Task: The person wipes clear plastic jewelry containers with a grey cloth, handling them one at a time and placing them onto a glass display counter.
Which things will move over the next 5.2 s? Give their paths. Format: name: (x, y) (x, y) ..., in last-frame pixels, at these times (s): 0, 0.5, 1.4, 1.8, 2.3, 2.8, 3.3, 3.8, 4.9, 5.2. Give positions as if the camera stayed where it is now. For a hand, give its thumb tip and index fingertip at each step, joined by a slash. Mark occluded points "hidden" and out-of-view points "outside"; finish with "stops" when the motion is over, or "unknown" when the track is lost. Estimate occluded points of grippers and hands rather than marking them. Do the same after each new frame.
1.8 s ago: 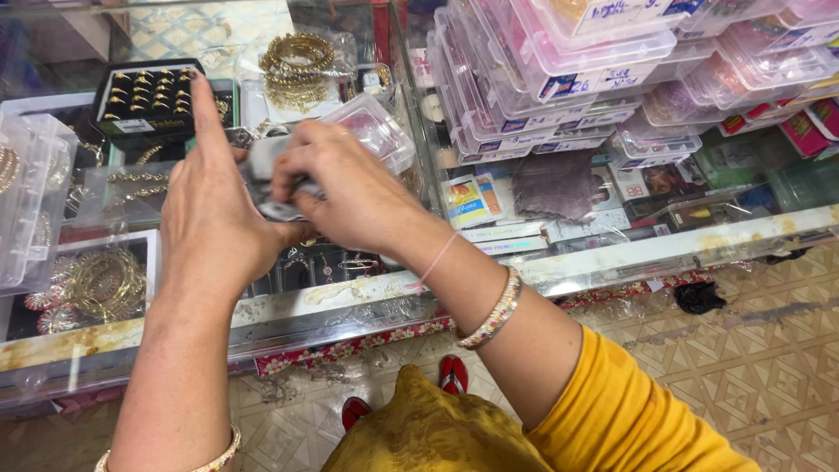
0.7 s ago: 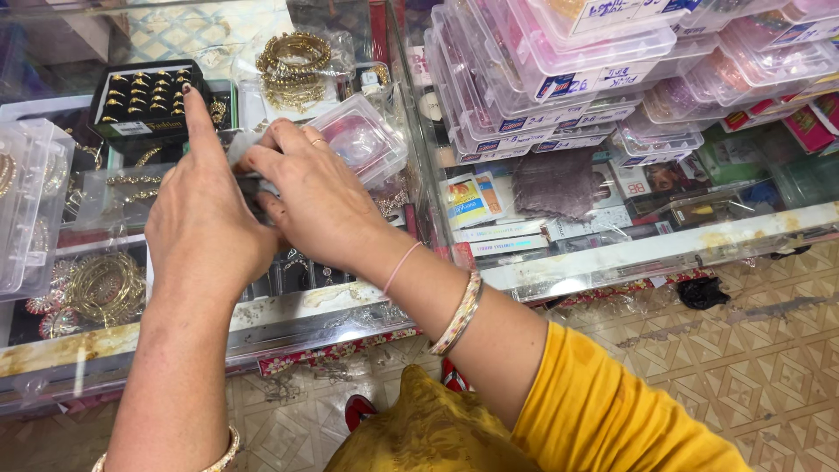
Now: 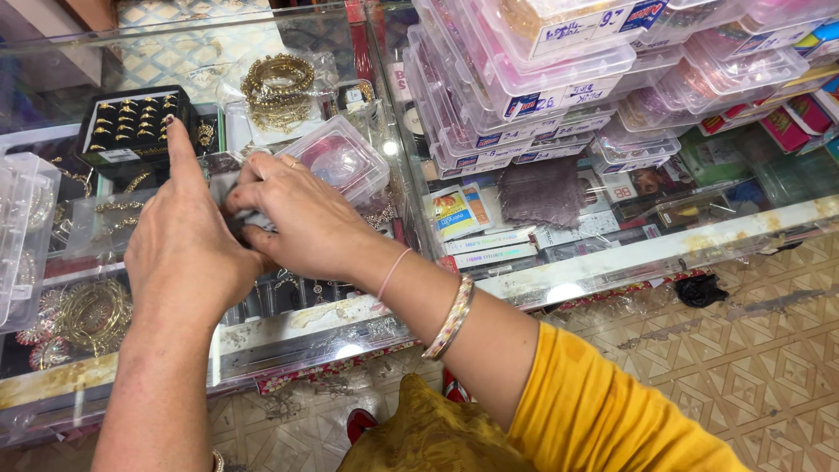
grey cloth: (233, 199) (320, 121) (267, 177) (240, 215) (320, 163) (235, 210) (340, 109) (293, 117) (281, 129) (240, 167)
clear plastic box of pink bangles: (312, 177) (293, 191) (283, 193) (305, 177) (289, 189) (307, 176) (292, 185) (286, 195) (275, 193) (297, 165)
left hand: (261, 252)/(159, 120) (294, 265)/(168, 131) (288, 268)/(167, 142) (279, 265)/(166, 131) (292, 264)/(166, 136) (276, 260)/(169, 137) (289, 253)/(231, 186) (249, 188)/(247, 173) (277, 239)/(254, 202) (272, 240)/(254, 194)
right hand: (248, 238)/(233, 215) (339, 155)/(320, 129) (290, 186)/(266, 162) (257, 248)/(239, 236) (325, 173)/(314, 158) (262, 214)/(231, 185) (348, 141)/(334, 124) (315, 125)/(300, 93) (303, 156)/(285, 127) (267, 186)/(245, 163)

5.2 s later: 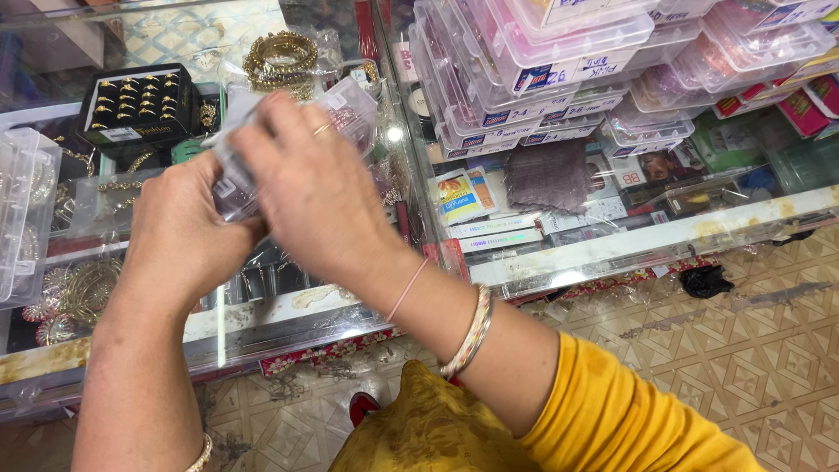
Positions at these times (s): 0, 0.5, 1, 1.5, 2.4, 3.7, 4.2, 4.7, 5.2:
grey cloth: (239, 142) (285, 104) (264, 1) (252, 24) (277, 18) (280, 85) (287, 110) (183, 82) (277, 107)
clear plastic box of pink bangles: (299, 142) (288, 151) (265, 128) (255, 116) (256, 110) (234, 103) (231, 109) (162, 144) (200, 138)
left hand: (273, 220)/(255, 171) (286, 192)/(271, 170) (284, 121)/(239, 60) (301, 109)/outside (290, 124)/outside (227, 44)/(199, 1) (206, 51)/outside (191, 189)/(153, 119) (205, 176)/(164, 102)
right hand: (267, 162)/(244, 137) (307, 121)/(281, 93) (308, 38)/outside (291, 18)/outside (311, 37)/(290, 3) (294, 129)/(287, 72) (300, 135)/(292, 87) (245, 122)/(195, 60) (309, 124)/(276, 80)

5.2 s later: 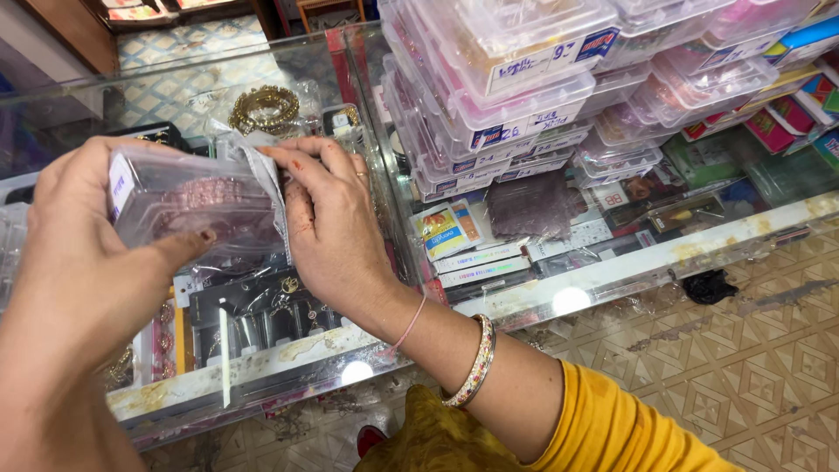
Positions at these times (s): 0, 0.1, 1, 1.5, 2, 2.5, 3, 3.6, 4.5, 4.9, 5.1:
grey cloth: (266, 170) (263, 171) (193, 187) (309, 160) (321, 142) (295, 42) (267, 22) outside outside (324, 83) (341, 133)
clear plastic box of pink bangles: (197, 203) (193, 201) (269, 219) (251, 219) (198, 209) (130, 110) (191, 27) outside outside outside (316, 65)
left hand: (202, 237)/(162, 174) (214, 215)/(157, 164) (258, 289)/(100, 138) (254, 290)/(222, 192) (184, 287)/(108, 208) (155, 208)/(11, 125) (139, 103)/(87, 64) outside outside (294, 111)/(267, 103) (324, 142)/(302, 118)
right hand: (296, 183)/(264, 147) (296, 188)/(262, 148) (227, 210)/(197, 176) (323, 166)/(312, 143) (295, 125)/(278, 126) (297, 78)/(296, 36) (280, 100)/outside (412, 97)/outside (606, 36)/outside (380, 165)/(371, 9) (386, 183)/(373, 78)

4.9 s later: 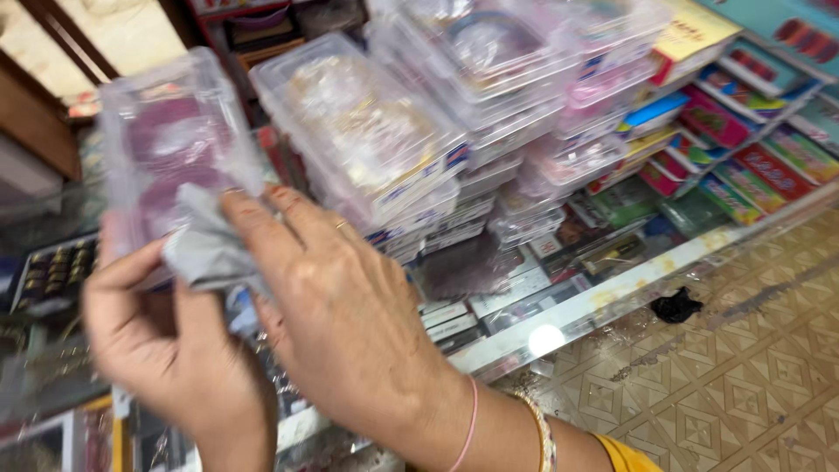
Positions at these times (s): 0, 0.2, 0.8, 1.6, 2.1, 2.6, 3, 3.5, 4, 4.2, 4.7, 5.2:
grey cloth: (210, 243) (247, 260) (289, 291) (249, 312) outside outside outside outside outside outside (66, 277) (42, 281)
clear plastic box of pink bangles: (177, 157) (231, 194) (282, 236) (279, 240) (290, 240) stops
wrapped red-orange multicolor bangle bundle: hidden hidden hidden hidden outside outside outside outside outside outside (49, 263) (30, 266)
wrapped yellow-orange bangle bundle: hidden hidden hidden hidden outside outside outside outside outside outside (102, 229) (75, 238)
left hand: (199, 254)/(173, 252) (241, 260)/(219, 244) (293, 299)/(276, 274) (270, 311)/(222, 259) outside outside outside outside outside outside (61, 287)/(37, 246) (43, 285)/outside
right hand: (273, 292)/(241, 183) (294, 293)/(270, 212) (333, 317)/(322, 282) (291, 314)/(265, 282) (29, 391)/outside outside outside outside outside outside (87, 256)/(83, 253) (76, 265)/(62, 259)

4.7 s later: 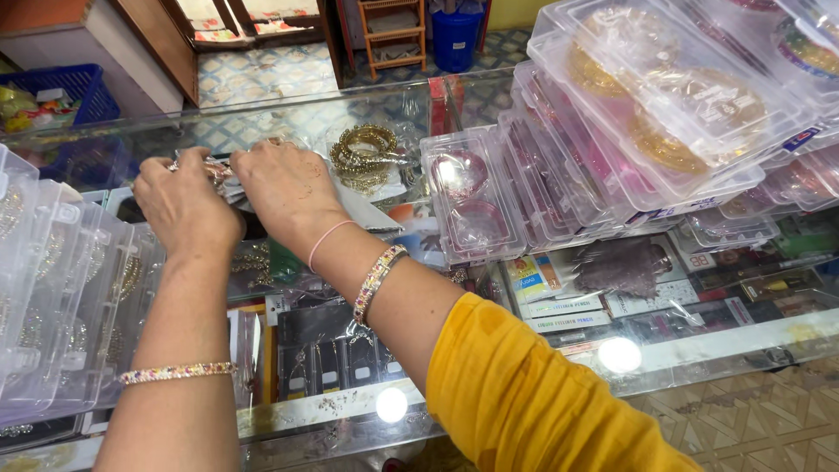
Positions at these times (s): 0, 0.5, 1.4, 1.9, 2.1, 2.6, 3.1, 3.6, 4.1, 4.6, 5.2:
grey cloth: (236, 191) (223, 190) outside (121, 193) (264, 202) (292, 217) (273, 210) (328, 220) (347, 211) (299, 199) (272, 224)
wrapped red-orange multicolor bangle bundle: (210, 174) (203, 174) (184, 196) stops
wrapped yellow-orange bangle bundle: (273, 151) (257, 154) (268, 168) stops
clear plastic box of silver bangles: (10, 216) (10, 216) outside (32, 222) (206, 224) (276, 235) (242, 214) (269, 228) (288, 231) (267, 228) (262, 261)
left hand: (216, 200)/(205, 156) (209, 195)/(170, 130) (39, 329)/outside (88, 305)/outside (237, 323)/(131, 172) (296, 323)/(251, 143) (292, 220)/(228, 160) (272, 217)/(240, 166) (317, 234)/(260, 142) (296, 248)/(262, 180) (252, 266)/(250, 217)
right hand: (258, 175)/(251, 171) (252, 181)/(240, 172) outside (120, 199)/(120, 162) (243, 208)/(255, 181) (320, 189)/(314, 154) (296, 266)/(296, 204) (335, 220)/(341, 200) (362, 198)/(345, 203) (322, 187)/(307, 192) (292, 245)/(296, 226)

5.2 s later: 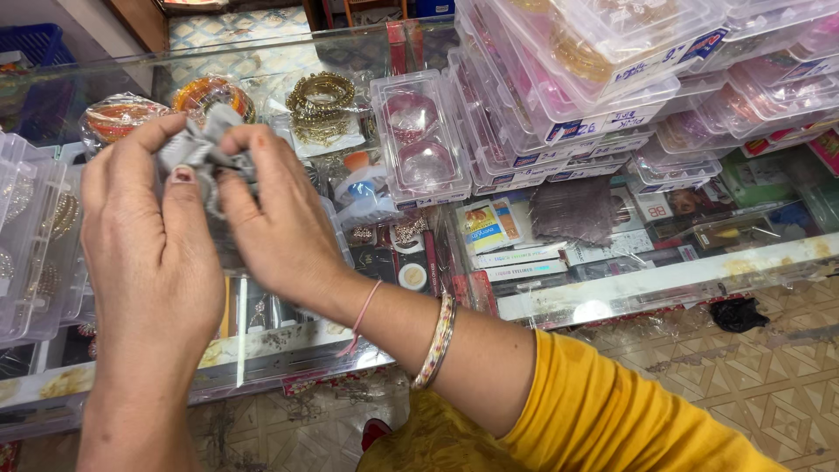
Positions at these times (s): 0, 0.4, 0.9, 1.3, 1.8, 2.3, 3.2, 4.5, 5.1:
grey cloth: (207, 151) (233, 176) (294, 193) (280, 160) (285, 134) (297, 156) (272, 147) (289, 146) (295, 143)
clear plastic box of silver bangles: (216, 203) (231, 215) (242, 212) (262, 201) (252, 169) (255, 162) (230, 151) (227, 191) (239, 191)
left hand: (172, 181)/(172, 133) (255, 268)/(213, 139) (286, 252)/(173, 124) (303, 221)/(229, 143) (279, 191)/(216, 147) (273, 157)/(199, 137) (244, 126)/(210, 79) (243, 193)/(135, 149) (244, 208)/(166, 160)
right hand: (229, 173)/(235, 155) (249, 164)/(249, 165) (303, 177)/(300, 191) (312, 133)/(282, 151) (317, 111)/(309, 134) (311, 132)/(296, 138) (255, 214)/(269, 176) (307, 175)/(289, 132) (322, 173)/(298, 148)

